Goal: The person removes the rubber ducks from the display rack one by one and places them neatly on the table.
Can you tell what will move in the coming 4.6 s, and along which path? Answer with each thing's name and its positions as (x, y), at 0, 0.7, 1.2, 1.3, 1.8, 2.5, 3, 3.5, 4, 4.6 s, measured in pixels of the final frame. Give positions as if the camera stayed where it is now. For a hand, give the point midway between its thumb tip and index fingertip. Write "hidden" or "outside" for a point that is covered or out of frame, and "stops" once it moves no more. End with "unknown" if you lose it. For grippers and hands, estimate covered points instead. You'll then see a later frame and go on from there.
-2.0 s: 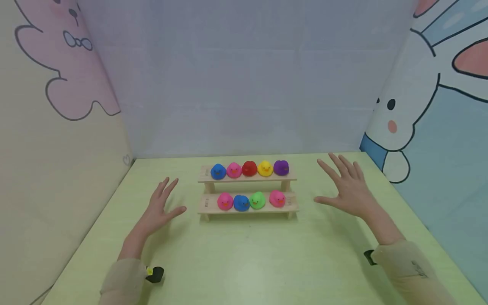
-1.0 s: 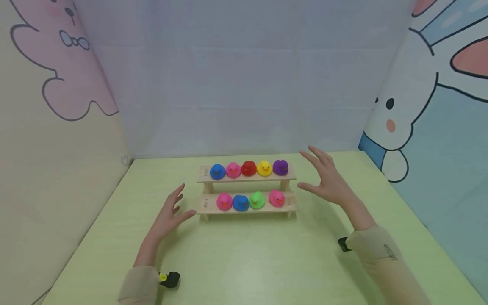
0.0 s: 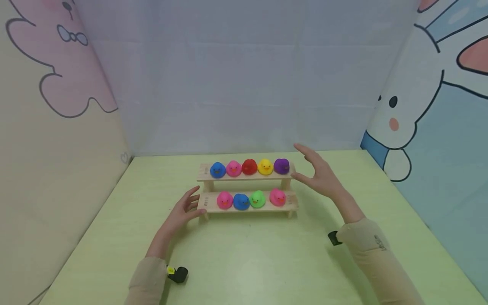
purple rubber duck: (282, 166) (282, 166) (282, 166) (281, 166) (283, 166) (298, 155) (305, 156) (308, 164) (309, 175) (308, 178)
right hand: (292, 161) (284, 160) (282, 163) (282, 164) (283, 164) (300, 154) (306, 154) (309, 162) (310, 171) (308, 175)

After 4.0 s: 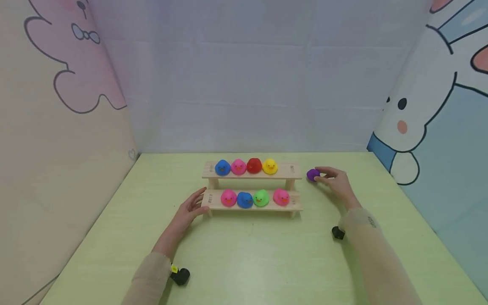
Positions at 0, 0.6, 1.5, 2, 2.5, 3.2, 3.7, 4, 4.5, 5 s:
right hand: (314, 172) (313, 176) (314, 177) (312, 176) (314, 174) (301, 151) (279, 148) (270, 152) (268, 163) (267, 165)

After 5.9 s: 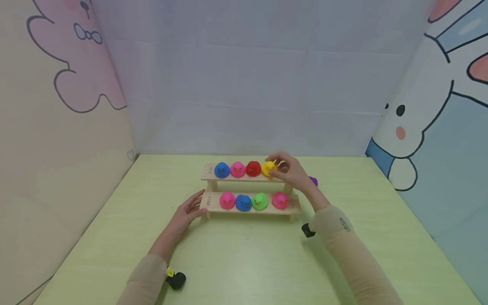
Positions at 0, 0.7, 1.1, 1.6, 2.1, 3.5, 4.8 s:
yellow rubber duck: (269, 169) (279, 168) (292, 165) (309, 160) (318, 167) (329, 184) (329, 184)
right hand: (267, 167) (279, 166) (292, 162) (310, 159) (318, 165) (329, 181) (329, 181)

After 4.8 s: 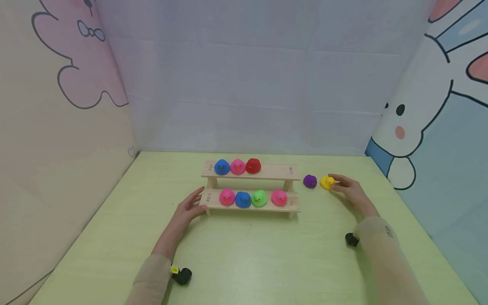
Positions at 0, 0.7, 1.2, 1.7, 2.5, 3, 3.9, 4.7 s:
right hand: (328, 180) (329, 181) (329, 179) (329, 180) (324, 162) (297, 146) (248, 159) (247, 164)

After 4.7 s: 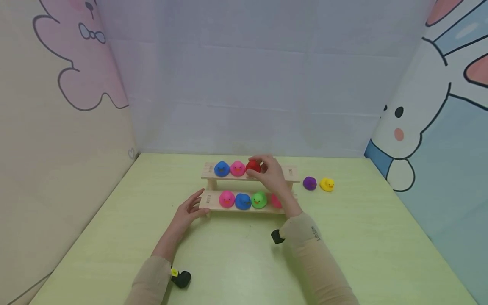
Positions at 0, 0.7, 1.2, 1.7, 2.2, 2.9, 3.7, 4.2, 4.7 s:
red rubber duck: (253, 167) (254, 167) (254, 167) (254, 167) (254, 168) (260, 162) (285, 160) (303, 163) (328, 167)
right hand: (247, 165) (249, 166) (249, 166) (249, 166) (249, 166) (256, 160) (283, 158) (303, 161) (326, 164)

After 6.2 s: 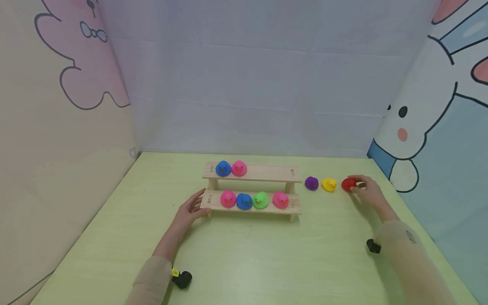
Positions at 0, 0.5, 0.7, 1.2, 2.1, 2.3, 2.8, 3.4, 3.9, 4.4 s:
right hand: (348, 182) (349, 183) (348, 183) (349, 183) (328, 156) (315, 149) (276, 144) (238, 153) (234, 166) (236, 167)

